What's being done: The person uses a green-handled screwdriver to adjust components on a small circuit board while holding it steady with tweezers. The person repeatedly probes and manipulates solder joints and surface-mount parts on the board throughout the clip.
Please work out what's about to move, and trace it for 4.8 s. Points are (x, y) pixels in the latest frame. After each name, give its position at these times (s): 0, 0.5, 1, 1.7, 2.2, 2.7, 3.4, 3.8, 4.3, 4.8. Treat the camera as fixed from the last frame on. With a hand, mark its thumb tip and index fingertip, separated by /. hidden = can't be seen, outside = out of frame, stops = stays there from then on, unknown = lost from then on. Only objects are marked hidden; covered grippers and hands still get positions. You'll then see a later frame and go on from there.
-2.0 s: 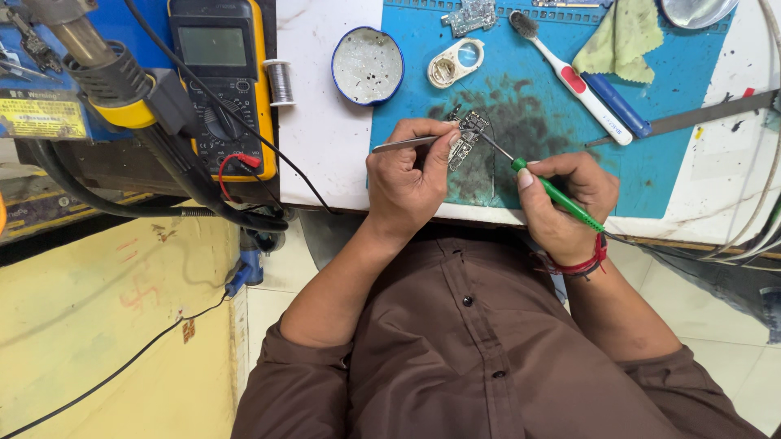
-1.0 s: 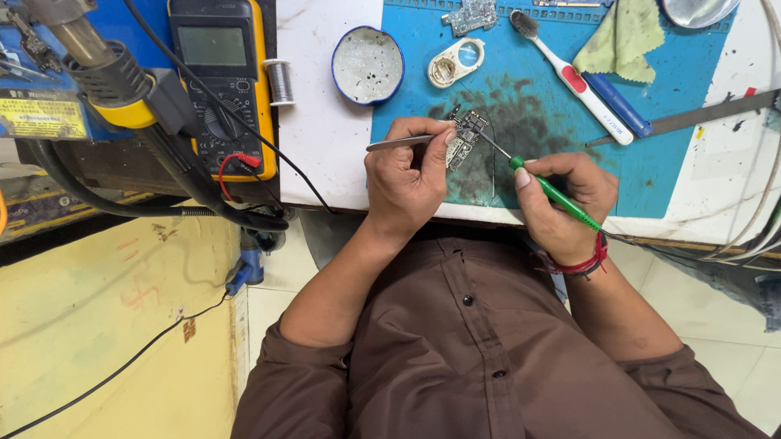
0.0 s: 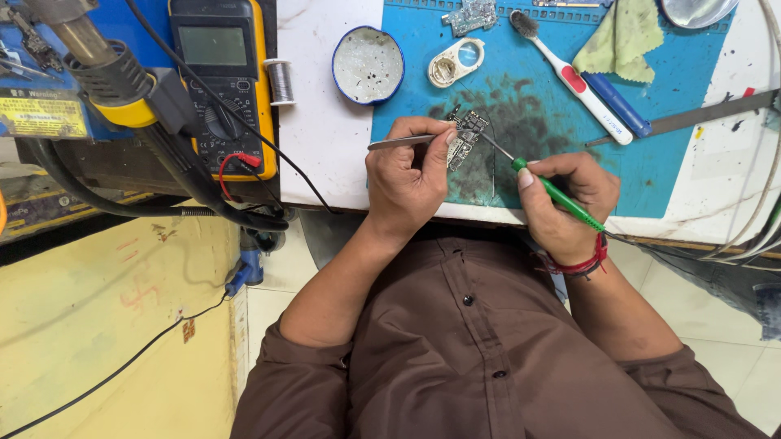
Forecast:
green-handled soldering iron: (541, 180) (540, 182) (542, 182) (540, 167) (507, 138) (526, 153) (533, 170) stops
metal tweezers: (414, 140) (415, 140) (417, 140) (396, 146) (389, 150) (393, 138) (411, 134) stops
small black circuit board: (463, 137) (463, 137) (463, 137) (463, 137) (471, 146) (484, 152) (478, 131) stops
left hand: (451, 131)/(444, 127) (452, 131)/(445, 127) (452, 131)/(446, 127) (439, 135)/(426, 123) (428, 143)/(415, 128) (430, 134)/(420, 122) (447, 125)/(440, 114) (445, 127)/(437, 119) stops
right hand: (528, 170)/(537, 168) (528, 170)/(539, 169) (530, 171)/(540, 170) (494, 168)/(525, 132) (475, 181)/(490, 118) (483, 180)/(508, 138) (521, 165)/(530, 156) (519, 167)/(528, 159) stops

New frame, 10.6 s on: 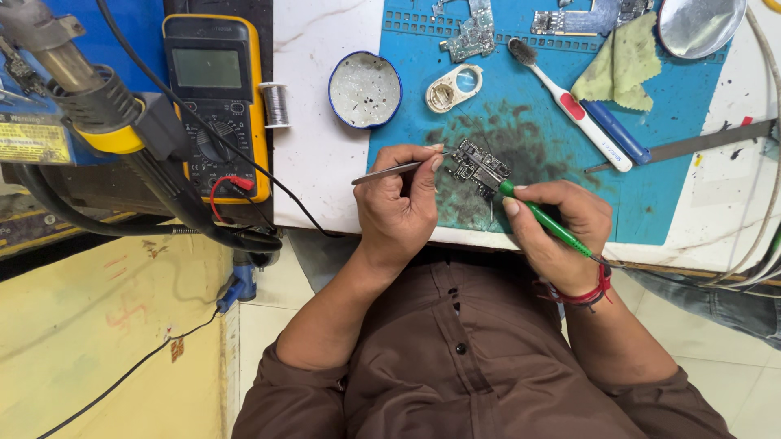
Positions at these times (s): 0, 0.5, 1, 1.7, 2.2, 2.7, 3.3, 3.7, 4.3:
right hand: (511, 200)/(520, 193) (511, 201)/(520, 192) (517, 202)/(525, 195) (516, 199)/(524, 191) (514, 197)/(524, 190) (521, 198)/(530, 192) stops

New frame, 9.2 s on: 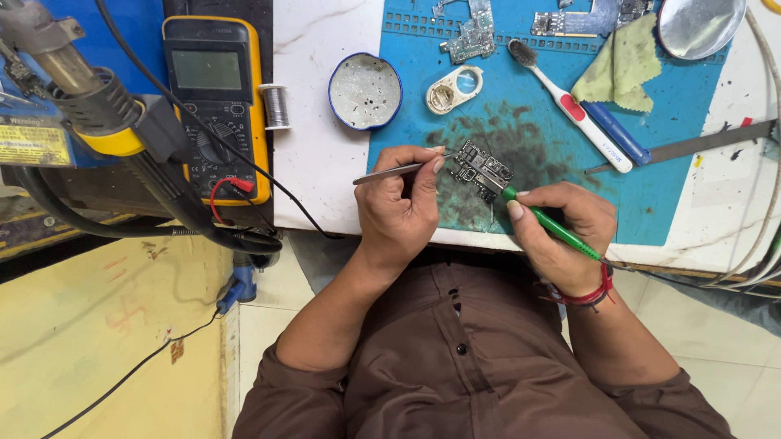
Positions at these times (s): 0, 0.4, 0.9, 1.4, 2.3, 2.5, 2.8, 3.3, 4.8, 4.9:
green-handled soldering iron: (531, 210) (530, 205) (529, 205) (528, 208) (532, 204) (532, 204) (532, 204) (534, 203) (542, 200) (551, 195)
right hand: (515, 203)/(523, 196) (515, 201)/(523, 194) (515, 200)/(522, 193) (513, 202)/(521, 195) (518, 198)/(527, 191) (518, 198)/(527, 191) (518, 197)/(527, 189) (520, 197)/(528, 189) (528, 193)/(531, 181) (526, 189)/(528, 177)

